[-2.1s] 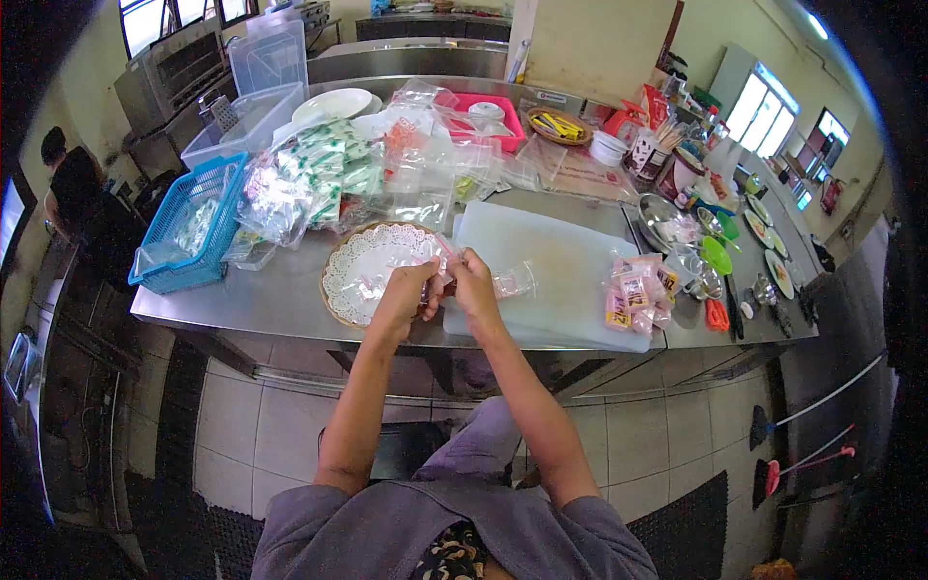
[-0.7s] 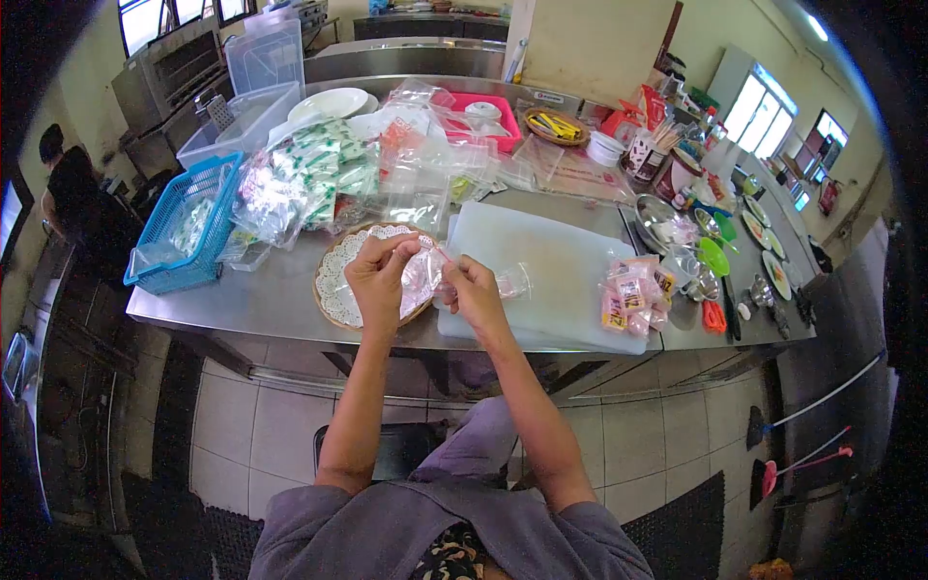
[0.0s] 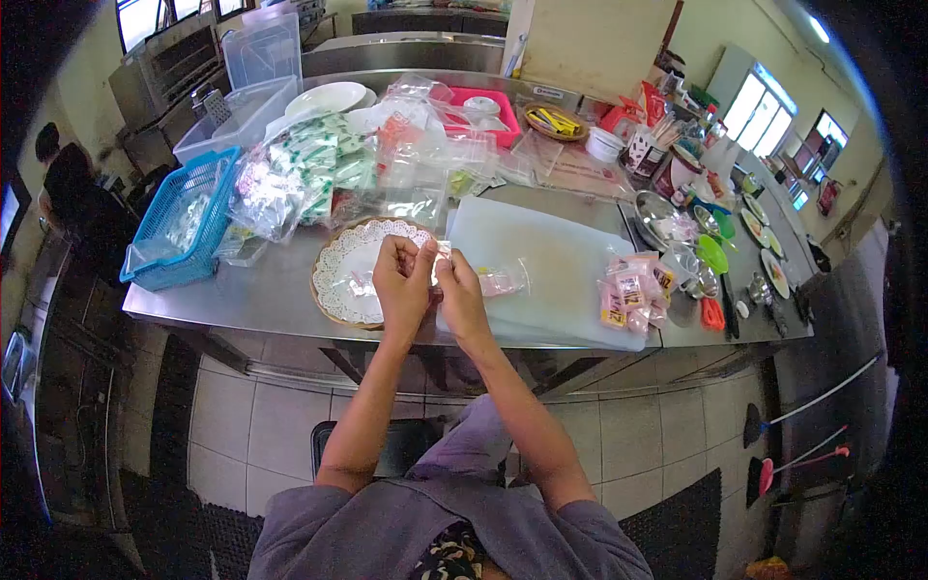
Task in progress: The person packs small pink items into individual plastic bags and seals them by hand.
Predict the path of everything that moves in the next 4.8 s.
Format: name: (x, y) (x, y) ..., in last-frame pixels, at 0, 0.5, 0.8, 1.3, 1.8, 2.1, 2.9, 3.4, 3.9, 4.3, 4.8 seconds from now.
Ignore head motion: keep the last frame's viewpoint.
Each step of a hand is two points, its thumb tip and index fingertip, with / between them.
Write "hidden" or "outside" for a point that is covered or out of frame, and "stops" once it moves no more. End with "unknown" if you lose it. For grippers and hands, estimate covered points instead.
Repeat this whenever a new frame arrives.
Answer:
bunch of small pinkish zip bags: (435, 270) (425, 274) (426, 277) (412, 298) (354, 284) (313, 292) (346, 292) (378, 280) (383, 267) (389, 265) (388, 274)
small clear zip bag: hidden hidden hidden hidden hidden (388, 264) (390, 266) (402, 246) (395, 249) (403, 253) (407, 260)
left hand: (430, 246)/(418, 255) (438, 257)/(459, 248) (422, 254)/(448, 249) (417, 273)/(433, 273) (353, 251)/(364, 260) (307, 258)/(317, 267) (340, 259)/(350, 269) (378, 246)/(386, 251) (375, 237)/(385, 240) (374, 238)/(392, 234) (378, 241)/(393, 249)
right hand: (439, 257)/(433, 264) (433, 267)/(430, 247) (436, 276)/(436, 240) (421, 315)/(388, 267) (363, 279)/(355, 237) (395, 278)/(389, 242) (406, 269)/(398, 247) (396, 229)/(401, 232) (392, 236)/(394, 256) (394, 253)/(396, 257) (412, 240)/(413, 241)

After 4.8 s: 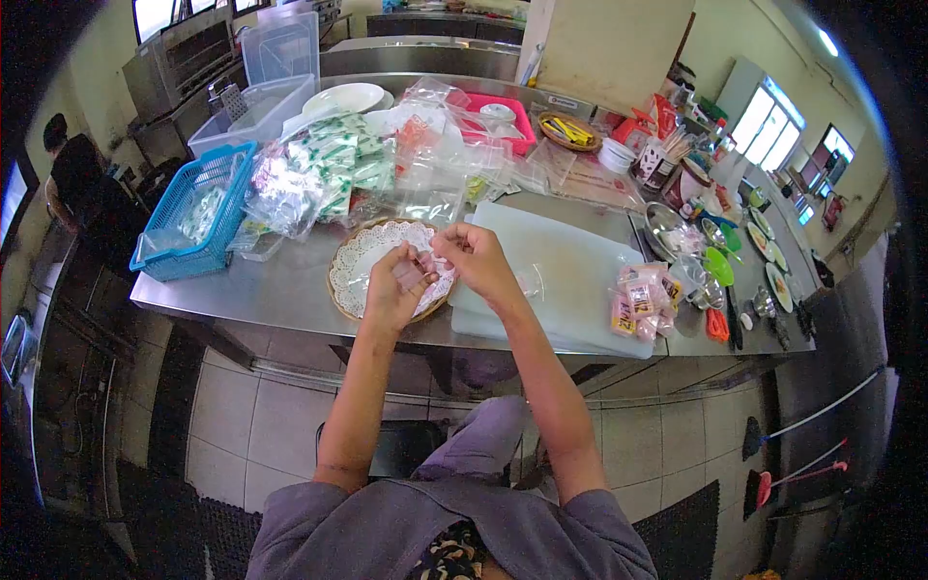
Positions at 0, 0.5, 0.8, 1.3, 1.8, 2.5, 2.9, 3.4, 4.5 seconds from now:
bunch of small pinkish zip bags: (407, 274) (419, 272) (415, 279) (416, 280) (349, 276) (350, 282) (355, 283) (387, 280) (354, 268)
small clear zip bag: hidden hidden hidden hidden (397, 276) (395, 281) (397, 274) (413, 262) hidden
left hand: (399, 241)/(414, 250) (406, 234)/(430, 244) (416, 253)/(425, 256) (398, 245)/(434, 246) (340, 247)/(354, 249) (342, 254)/(354, 255) (347, 255)/(358, 257) (390, 253)/(397, 254) (354, 248)/(361, 246)
right hand: (433, 242)/(434, 243) (432, 253)/(434, 247) (454, 238)/(441, 235) (428, 284)/(421, 284) (419, 276)/(415, 253) (405, 286)/(408, 273) (413, 280)/(417, 275) (422, 248)/(420, 246) (408, 264)/(413, 248)

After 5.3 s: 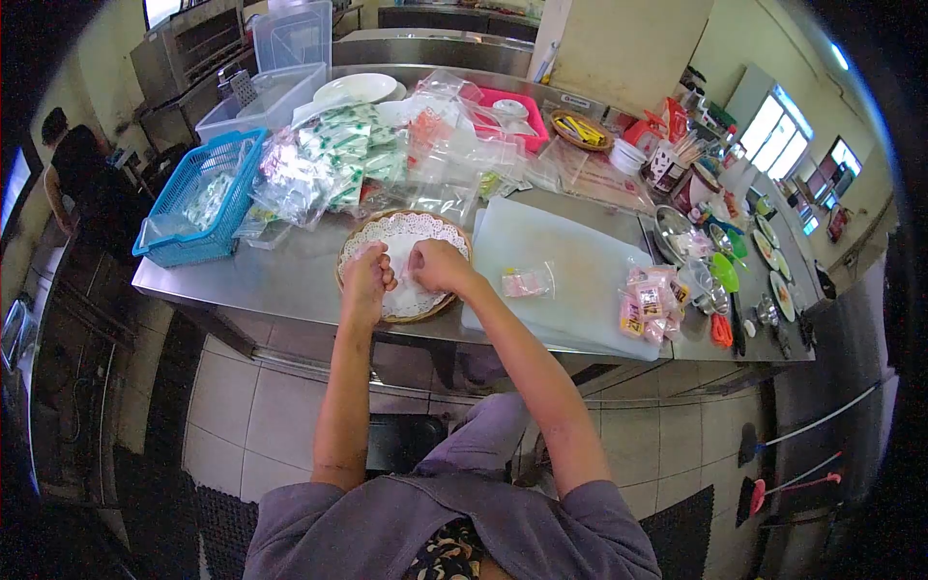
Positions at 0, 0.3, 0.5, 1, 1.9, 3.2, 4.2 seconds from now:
bunch of small pinkish zip bags: (383, 268) (386, 268) (397, 268) (405, 262) (384, 267) (391, 259) (409, 270)
small clear zip bag: (410, 278) (415, 261) (419, 255) (423, 255) hidden hidden hidden
left hand: (379, 243)/(383, 249) (381, 238)/(385, 247) (401, 240)/(401, 248) (411, 243)/(409, 243) (376, 243)/(387, 238) (367, 224)/(400, 241) (389, 232)/(417, 244)
right hand: (418, 271)/(415, 266) (416, 241)/(418, 241) (416, 230)/(415, 233) (424, 232)/(427, 238) (416, 271)/(421, 237) (401, 242)/(404, 246) (409, 238)/(414, 231)

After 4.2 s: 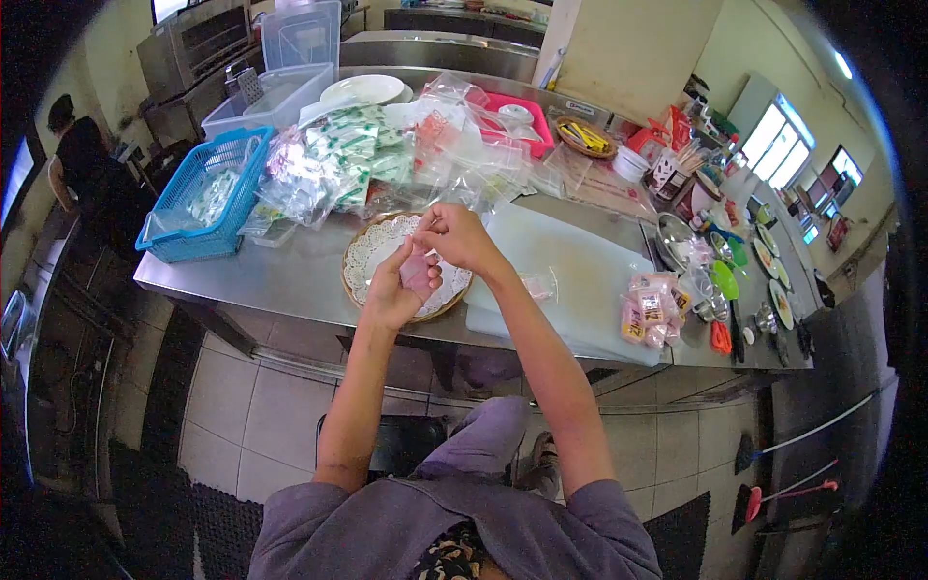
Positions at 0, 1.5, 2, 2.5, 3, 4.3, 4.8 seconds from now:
bunch of small pinkish zip bags: (416, 271) (423, 271) (431, 265) (453, 287) (451, 286) (409, 262) (361, 266)
left hand: (397, 233)/(424, 246) (416, 238)/(423, 243) (411, 230)/(448, 236) (459, 261)/(471, 265) (447, 253)/(465, 261) (391, 231)/(417, 240) (363, 245)/(368, 235)
right hand: (416, 240)/(422, 233) (442, 281)/(448, 279) (442, 279)/(451, 262) (463, 307)/(457, 247) (455, 265)/(462, 233) (419, 238)/(421, 231) (420, 282)/(412, 256)

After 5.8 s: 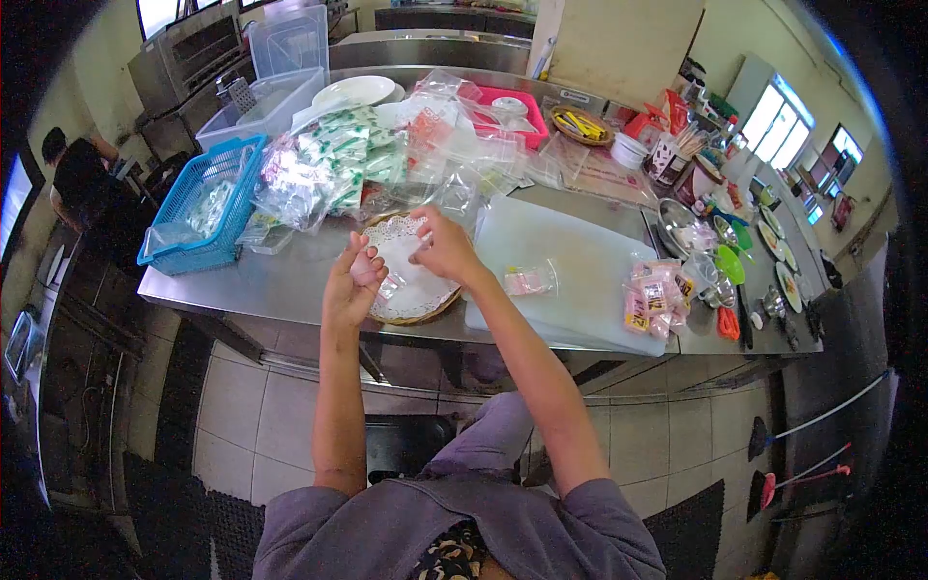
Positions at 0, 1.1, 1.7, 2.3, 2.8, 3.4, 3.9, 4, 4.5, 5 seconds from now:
bunch of small pinkish zip bags: (364, 268) (347, 269) (352, 268) (362, 260) (373, 251) (506, 263) (508, 252) (507, 252) (507, 257) (508, 262)
small clear zip bag with red strip: (390, 287) (380, 282) (382, 286) (386, 290) (407, 264) (575, 254) (575, 265) stops
left hand: (350, 235)/(364, 240) (342, 246)/(343, 235) (344, 241)/(349, 235) (356, 231)/(361, 226) (368, 221)/(373, 217) (523, 252)/(517, 255) (524, 241)/(514, 249) (522, 240)/(514, 250) (519, 245)/(513, 253) (514, 255)/(513, 256)
right hand: (411, 261)/(414, 218) (395, 293)/(377, 263) (393, 300)/(388, 279) (398, 307)/(397, 287) (418, 266)/(410, 249) (577, 258)/(581, 247) (574, 267)/(578, 261) (574, 267)/(578, 261) (574, 262)/(578, 258) (576, 260)/(579, 255)

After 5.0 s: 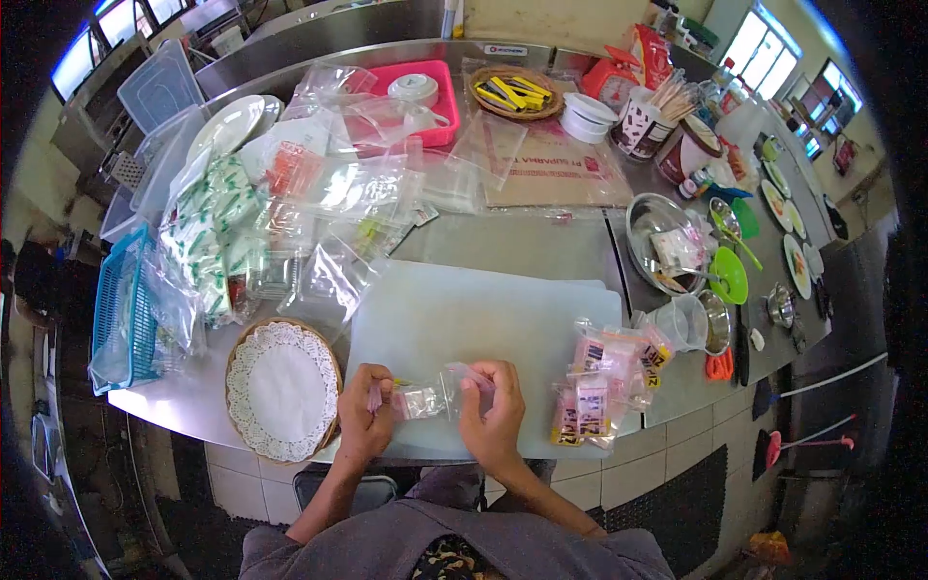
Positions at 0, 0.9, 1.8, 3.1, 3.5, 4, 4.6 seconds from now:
bunch of small pinkish zip bags: (377, 394) (384, 429) (559, 539) (564, 515) (504, 488) (402, 452) (476, 495)
small clear zip bag with red strip: (465, 378) (428, 432) hidden hidden hidden hidden hidden
left hand: (385, 381)/(386, 381) (392, 414)/(401, 415) (529, 523)/(567, 518) (529, 496)/(565, 483) (482, 459)/(505, 439) (398, 407)/(410, 383) (471, 464)/(476, 439)
right hand: (471, 380)/(476, 372) (431, 442)/(431, 418) (575, 528)/(551, 544) (564, 500)/(533, 515) (505, 467)/(466, 465) (406, 464)/(332, 448) (491, 517)/(418, 508)

